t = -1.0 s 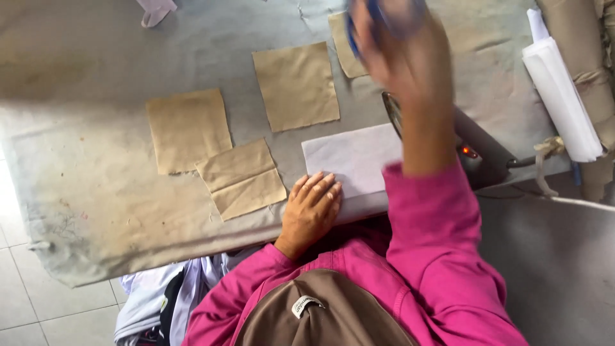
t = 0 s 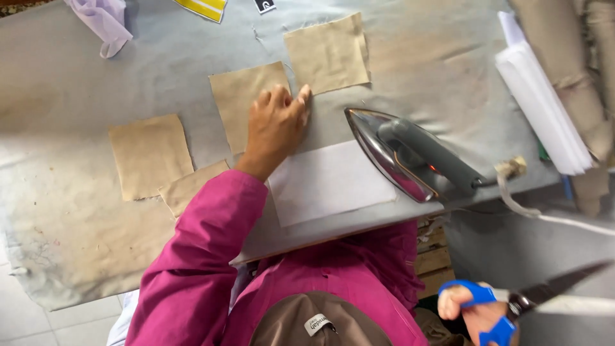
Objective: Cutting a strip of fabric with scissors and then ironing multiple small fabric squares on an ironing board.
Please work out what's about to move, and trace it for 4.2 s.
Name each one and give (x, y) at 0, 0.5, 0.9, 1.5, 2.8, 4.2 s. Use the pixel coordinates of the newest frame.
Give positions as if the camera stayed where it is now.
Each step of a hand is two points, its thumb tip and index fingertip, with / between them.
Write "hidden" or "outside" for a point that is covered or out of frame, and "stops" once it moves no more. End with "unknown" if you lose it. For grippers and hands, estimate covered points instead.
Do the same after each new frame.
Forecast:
blue-handled scissors: (517, 304) (504, 288) (413, 288) (345, 268) (330, 252) (322, 228)
left hand: (301, 105)/(307, 87) (303, 110)/(305, 93) (300, 127)/(301, 111) (294, 219)/(293, 190) stops
right hand: (465, 317)/(452, 313) (474, 286)/(474, 305) (415, 313)/(397, 295) (359, 295)/(342, 298) (326, 264)/(327, 274) (314, 237)/(317, 249)

